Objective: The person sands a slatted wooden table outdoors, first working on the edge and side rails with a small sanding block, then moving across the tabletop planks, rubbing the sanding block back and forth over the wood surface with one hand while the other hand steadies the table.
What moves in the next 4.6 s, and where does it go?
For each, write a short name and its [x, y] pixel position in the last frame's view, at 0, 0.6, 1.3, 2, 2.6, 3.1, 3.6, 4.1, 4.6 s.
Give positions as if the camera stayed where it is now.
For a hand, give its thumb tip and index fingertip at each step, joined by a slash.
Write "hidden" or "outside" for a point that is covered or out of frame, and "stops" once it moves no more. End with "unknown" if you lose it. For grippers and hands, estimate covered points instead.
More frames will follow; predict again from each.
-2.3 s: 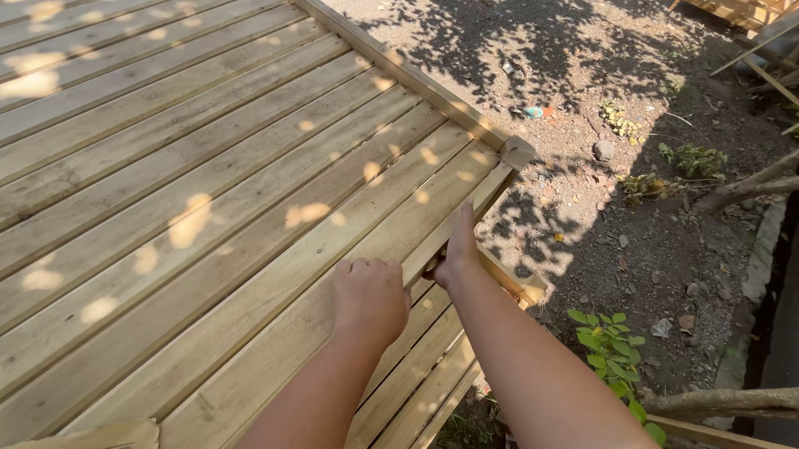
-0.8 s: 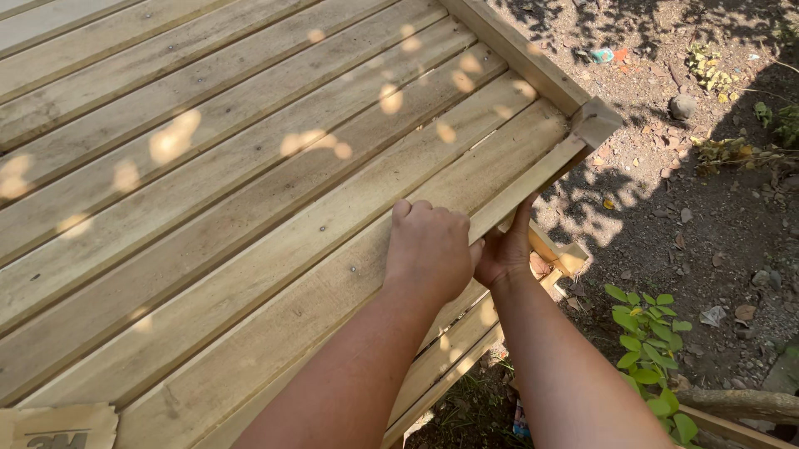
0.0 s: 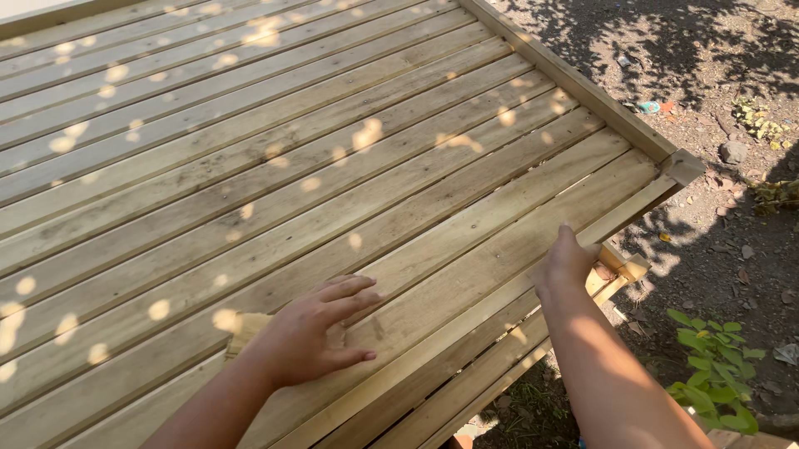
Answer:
folded tan sandpaper: [265, 337] [302, 318] [92, 448] [256, 362] [281, 344] [144, 436] outside [176, 424] [289, 351]
left hand: [375, 356]/[385, 299] [333, 333]/[349, 305] outside [280, 395]/[309, 361] [302, 379]/[330, 349] outside outside/[197, 437] [223, 435]/[246, 410] [335, 359]/[345, 343]
right hand: [569, 220]/[593, 229] [418, 288]/[454, 253] [318, 350]/[361, 314] [349, 367]/[377, 341] [345, 373]/[363, 337] [340, 368]/[357, 339] [335, 379]/[346, 352] [344, 377]/[356, 346] [339, 387]/[354, 352]

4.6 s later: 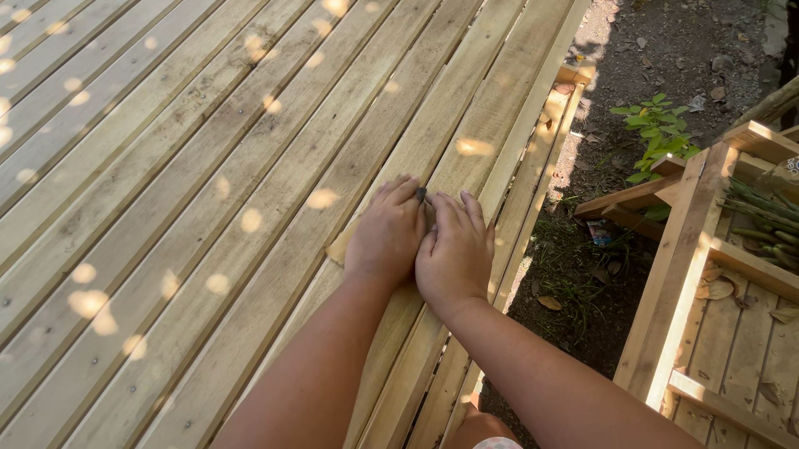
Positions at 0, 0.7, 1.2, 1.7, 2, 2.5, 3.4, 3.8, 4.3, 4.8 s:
folded tan sandpaper: [375, 227] [366, 242] [298, 425] [391, 283] [350, 362] [360, 347] outside [407, 238] [303, 439] [358, 334]
left hand: [419, 211]/[415, 202] [409, 232]/[406, 218] [368, 414]/[375, 378] [437, 288]/[445, 265] [404, 362]/[417, 329] [407, 350]/[422, 324] [357, 445]/[374, 409] [449, 249]/[466, 229] [360, 448]/[376, 404] [398, 340]/[420, 315]
right hand: [435, 230]/[431, 198] [435, 228]/[429, 200] [456, 217]/[489, 178] [481, 199]/[490, 176] [479, 199]/[489, 176] [485, 191]/[492, 171] [474, 191]/[482, 170] [464, 191]/[463, 177] [458, 192]/[458, 181] [483, 194]/[504, 168]

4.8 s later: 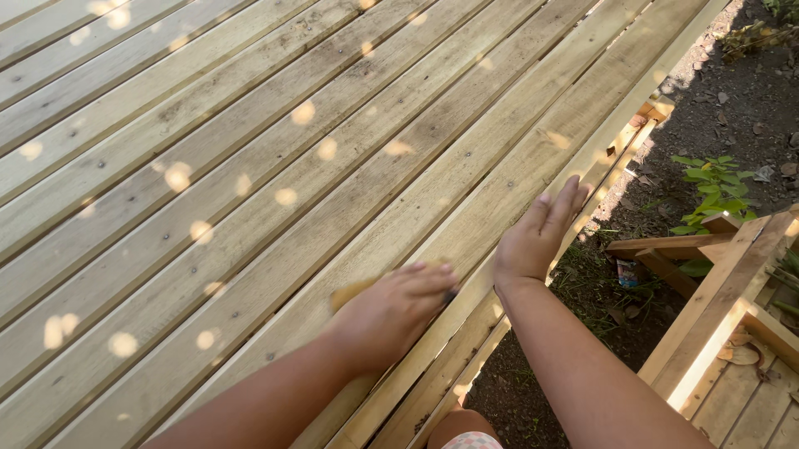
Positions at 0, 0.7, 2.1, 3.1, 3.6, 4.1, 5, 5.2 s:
folded tan sandpaper: [391, 292] [482, 194] [465, 205] [436, 199] [394, 258] [343, 335] [307, 379] [409, 271]
left hand: [428, 308]/[454, 291] [520, 212]/[531, 197] [499, 216]/[507, 207] [473, 202]/[474, 189] [437, 263]/[445, 240] [396, 342]/[413, 315] [366, 389]/[388, 361] [454, 290]/[472, 268]
right hand: [544, 194]/[571, 175] [531, 211]/[567, 196] [523, 212]/[559, 200] [524, 208]/[566, 196] [526, 209]/[569, 198] [533, 203]/[573, 191] [537, 201]/[576, 188] [540, 202]/[577, 188]

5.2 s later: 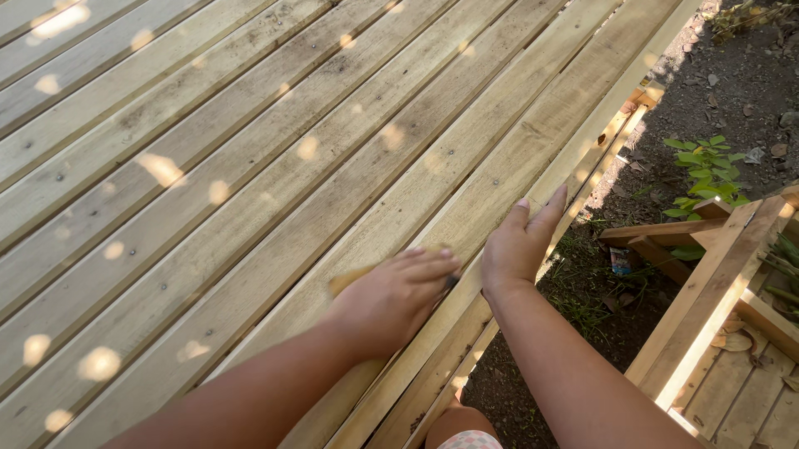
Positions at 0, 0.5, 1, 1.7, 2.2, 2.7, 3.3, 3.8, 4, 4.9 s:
folded tan sandpaper: [391, 278] [306, 374] [470, 188] [389, 220] [281, 356] [407, 192] [405, 189] [265, 346] [338, 235] [394, 182]
left hand: [437, 297]/[456, 273] [367, 385]/[391, 349] [505, 208]/[512, 192] [431, 225]/[436, 214] [325, 347]/[334, 312] [448, 204]/[452, 183] [453, 198]/[459, 180] [326, 335]/[336, 306] [390, 227]/[394, 207] [438, 184]/[440, 170]
right hand: [524, 201]/[562, 185] [524, 199]/[561, 183] [523, 206]/[560, 188] [517, 206]/[556, 189] [513, 203]/[553, 188] [518, 204]/[558, 189] [516, 206]/[557, 191] [511, 202]/[551, 172] stops

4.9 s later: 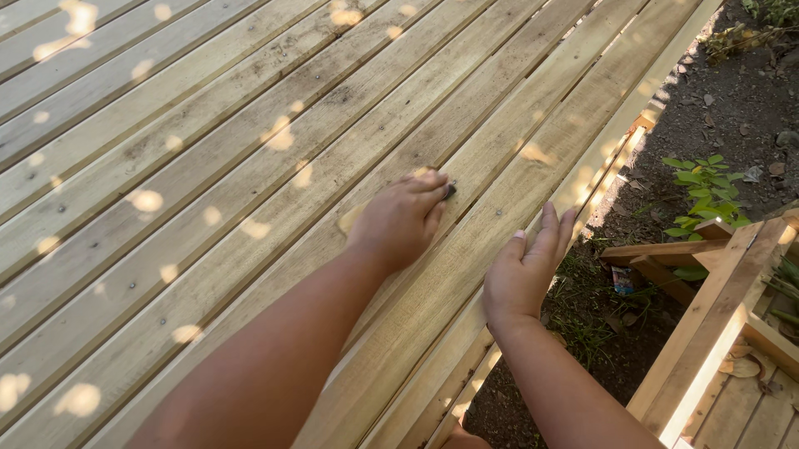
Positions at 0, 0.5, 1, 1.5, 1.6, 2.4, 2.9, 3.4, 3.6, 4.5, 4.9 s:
folded tan sandpaper: [395, 208] [250, 367] [354, 253] [369, 236] [400, 199] [398, 193] [242, 401] [394, 237] [283, 388] [295, 374] [437, 193]
left hand: [439, 211]/[441, 196] [314, 353]/[320, 322] [404, 254]/[406, 234] [420, 233]/[424, 221] [441, 206]/[444, 194] [444, 206]/[449, 186] [325, 428]/[326, 350] [471, 279]/[455, 208] [369, 408]/[360, 325] [380, 383]/[371, 310] [489, 210]/[490, 177]

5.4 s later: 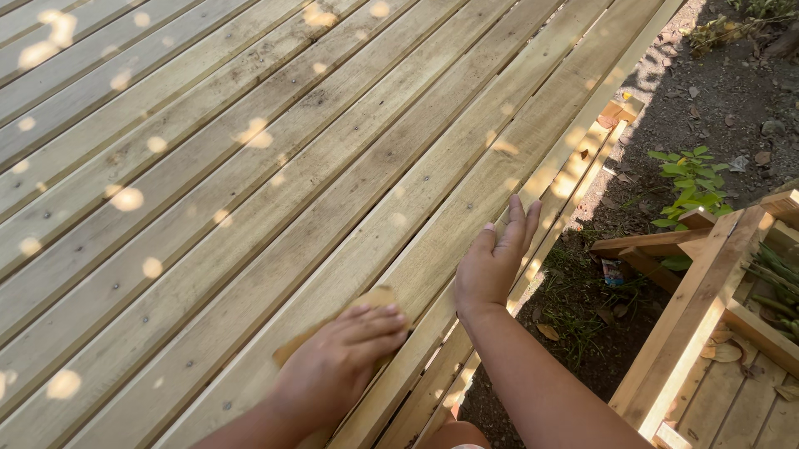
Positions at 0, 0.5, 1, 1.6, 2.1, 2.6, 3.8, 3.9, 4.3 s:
folded tan sandpaper: [340, 334] [331, 347] [417, 209] [313, 337] [400, 161] [400, 161] [173, 330] [224, 276] [306, 198]
left hand: [378, 353]/[402, 335] [366, 367]/[393, 347] [448, 216]/[468, 203] [203, 320]/[189, 295] [137, 384]/[69, 390] [108, 396]/[50, 398] [90, 397]/[32, 397] stops
right hand: [492, 226]/[514, 194] [496, 222]/[517, 189] [497, 221]/[518, 189] [286, 341]/[263, 279] [359, 181]/[339, 142] [349, 237]/[303, 182] [224, 367]/[178, 367] [269, 310]/[231, 308] [327, 239]/[306, 228]

